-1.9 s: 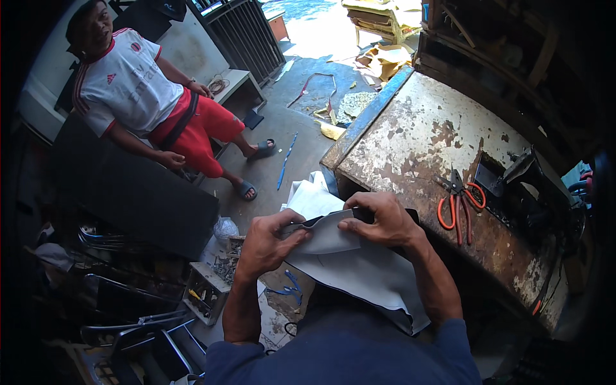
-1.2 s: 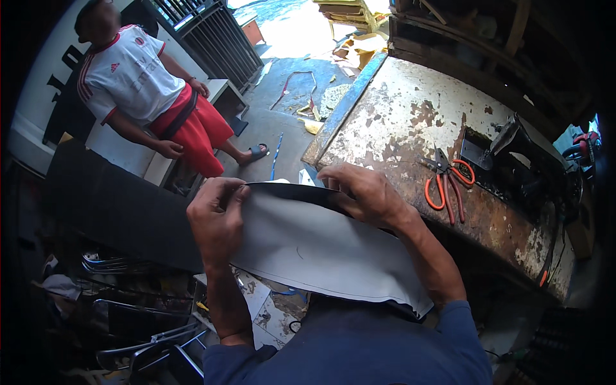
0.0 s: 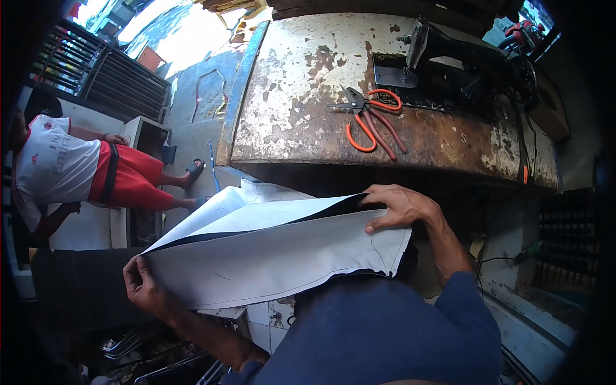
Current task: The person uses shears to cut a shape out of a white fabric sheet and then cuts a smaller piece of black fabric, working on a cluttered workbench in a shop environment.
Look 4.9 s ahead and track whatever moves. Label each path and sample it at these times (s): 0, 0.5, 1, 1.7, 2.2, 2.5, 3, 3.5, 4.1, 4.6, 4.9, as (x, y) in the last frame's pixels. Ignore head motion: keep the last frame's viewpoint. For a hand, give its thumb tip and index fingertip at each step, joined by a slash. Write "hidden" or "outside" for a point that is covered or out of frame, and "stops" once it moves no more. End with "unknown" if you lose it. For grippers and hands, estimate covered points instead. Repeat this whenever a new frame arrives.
white and black sewn fabric cover: (277, 248) (285, 246) (310, 234) (285, 224) (288, 204) (288, 239) (284, 243) (285, 231) (281, 229) (279, 238) (278, 246)
left hand: (137, 257)/(141, 256) (134, 268)/(138, 266) (273, 245)/(264, 216) (344, 226)/(348, 212) (319, 225)/(323, 215) (279, 240)/(278, 227) (257, 241)/(259, 237) (250, 229)/(250, 223) (248, 217)/(247, 210) (259, 215)/(258, 210) (278, 209)/(280, 208)
right hand: (369, 233)/(361, 208) (387, 228)/(388, 213) (381, 235)/(378, 224) (376, 215)/(378, 207) (377, 203)/(377, 194) (373, 194)/(373, 185) (379, 193)/(377, 184) (378, 198)/(375, 187) (379, 187)/(378, 184) (389, 189)/(388, 184) (318, 200)/(308, 180)

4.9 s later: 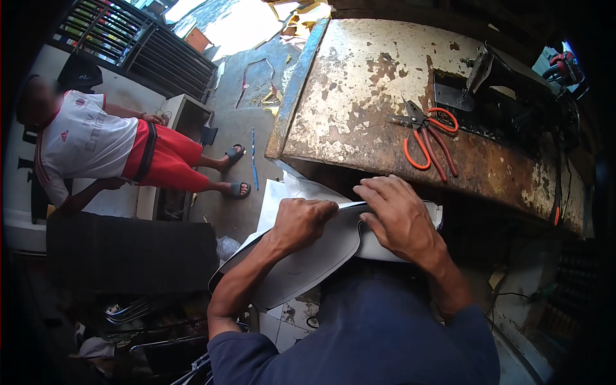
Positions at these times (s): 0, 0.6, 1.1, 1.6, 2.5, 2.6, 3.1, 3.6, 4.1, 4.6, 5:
white and black sewn fabric cover: (322, 248) (333, 235) (310, 243) (324, 239) (317, 227) (315, 226) (308, 226) (310, 236) (308, 236) (304, 233) (317, 237)
left hand: (329, 212)/(330, 210) (319, 238)/(307, 225) (281, 239)/(270, 234) (294, 239)/(282, 233) (255, 217)/(261, 208) (257, 214)/(262, 205) (263, 211)/(263, 202) (274, 209)/(275, 203) (265, 220)/(258, 213) (263, 223)/(257, 219) (286, 209)/(286, 203)
right hand: (373, 211)/(367, 190) (338, 201)/(337, 198) (339, 197)/(338, 193) (343, 195)/(341, 191) (337, 188)/(335, 185) (339, 187)/(337, 183) (344, 185)/(342, 181) (299, 205)/(294, 192) (298, 201)/(296, 197) (299, 202)/(296, 198) (301, 204)/(297, 199)

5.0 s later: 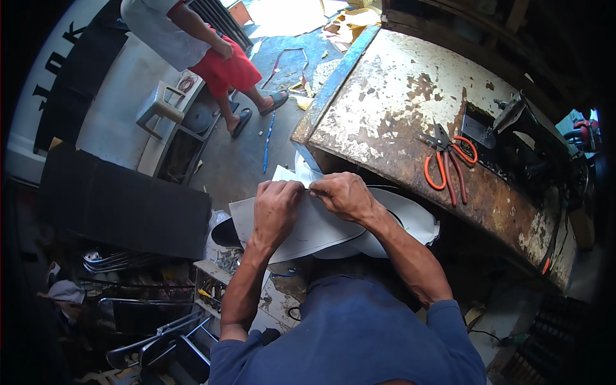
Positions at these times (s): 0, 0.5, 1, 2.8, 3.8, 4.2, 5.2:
white and black sewn fabric cover: (322, 229) (328, 232) (337, 217) (320, 221) (307, 223) (317, 219) (376, 199)
orange-handled shears: (446, 153) (446, 153) (444, 153) (352, 197) (346, 196) (470, 108) (470, 108)
left hand: (300, 195)/(301, 189) (296, 197)/(301, 192) (294, 201)/(295, 197) (312, 204)/(312, 200) (301, 208)/(303, 209) (299, 203)/(298, 198) (348, 156)/(328, 142)
right hand: (315, 194)/(312, 189) (311, 196)/(310, 190) (444, 156)/(456, 141) (346, 197)/(342, 180) (329, 194)/(345, 187) (374, 152)/(377, 126) (420, 206)/(421, 202)

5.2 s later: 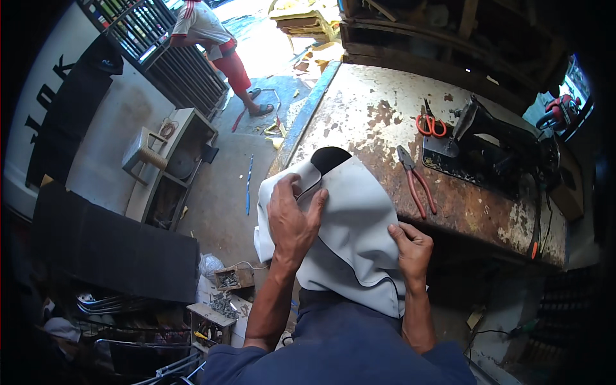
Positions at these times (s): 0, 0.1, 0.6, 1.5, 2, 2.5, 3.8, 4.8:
white and black sewn fabric cover: (346, 226) (348, 227) (344, 239) (339, 236) (338, 238) (330, 236) (331, 239) (315, 241)
left hand: (315, 191)/(296, 180) (325, 196)/(312, 187) (333, 207)/(334, 180) (329, 188)/(341, 179) (319, 190)/(313, 184) (302, 180)/(298, 175) (294, 198)/(302, 191) (278, 186)/(275, 175)
right hand: (391, 226)/(392, 223) (392, 229)/(394, 226) (374, 231)/(377, 225) (374, 227)/(376, 222) (374, 224)/(376, 218) (367, 223)/(369, 215) (361, 212)/(363, 200) (304, 191)/(303, 185)

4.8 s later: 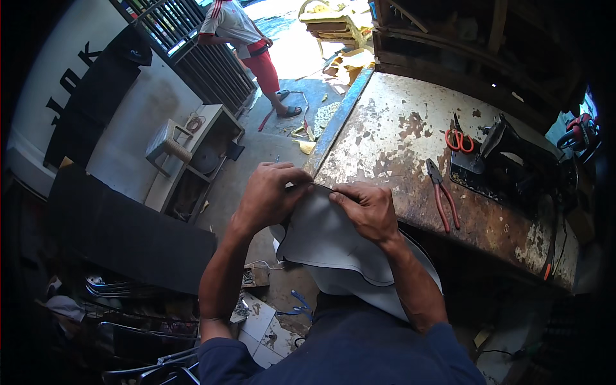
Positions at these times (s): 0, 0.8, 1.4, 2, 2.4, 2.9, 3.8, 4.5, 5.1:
left hand: (309, 189)/(307, 178) (291, 198)/(289, 181) (297, 195)/(301, 185) (311, 204)/(311, 190) (313, 204)/(311, 191) (312, 202)/(312, 192) (297, 227)/(291, 220) (287, 208)/(277, 200) (305, 220)/(301, 208)
right hand: (335, 196)/(334, 189) (318, 175)/(317, 169) (325, 173)/(321, 169) (326, 169)/(322, 166) (325, 167)/(322, 164) (323, 187)/(312, 171) (317, 189)/(312, 184) stops

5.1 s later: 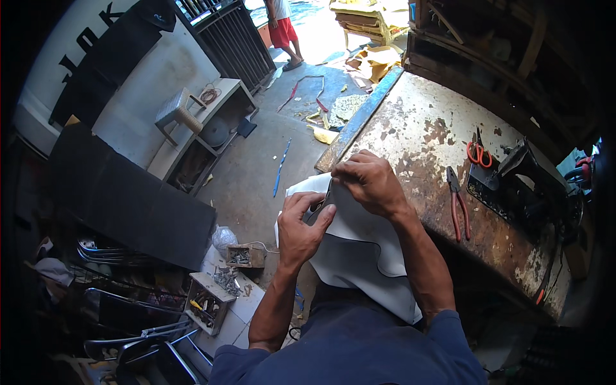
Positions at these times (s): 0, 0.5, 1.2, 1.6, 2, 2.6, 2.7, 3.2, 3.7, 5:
white and black sewn fabric cover: (354, 243) (353, 241) (361, 241) (358, 235) (373, 256) (368, 271) (377, 275) (376, 259) (339, 158) (338, 194)
left hand: (326, 208)/(322, 194) (315, 201)/(314, 195) (321, 185)/(322, 178) (294, 190)/(293, 191) (260, 218)/(262, 221) (297, 282)/(301, 288) (306, 293)/(309, 299) (310, 229)/(305, 233) (382, 328)/(397, 320) (374, 247)/(382, 244)
right hand: (339, 178)/(335, 171) (347, 169)/(345, 162) (345, 175)/(345, 169) (363, 171)/(362, 167) (526, 306)/(526, 304) (553, 277)/(552, 279) (555, 276)/(554, 278) (557, 278)/(557, 277) (393, 272)/(390, 260) (365, 260)/(363, 253)

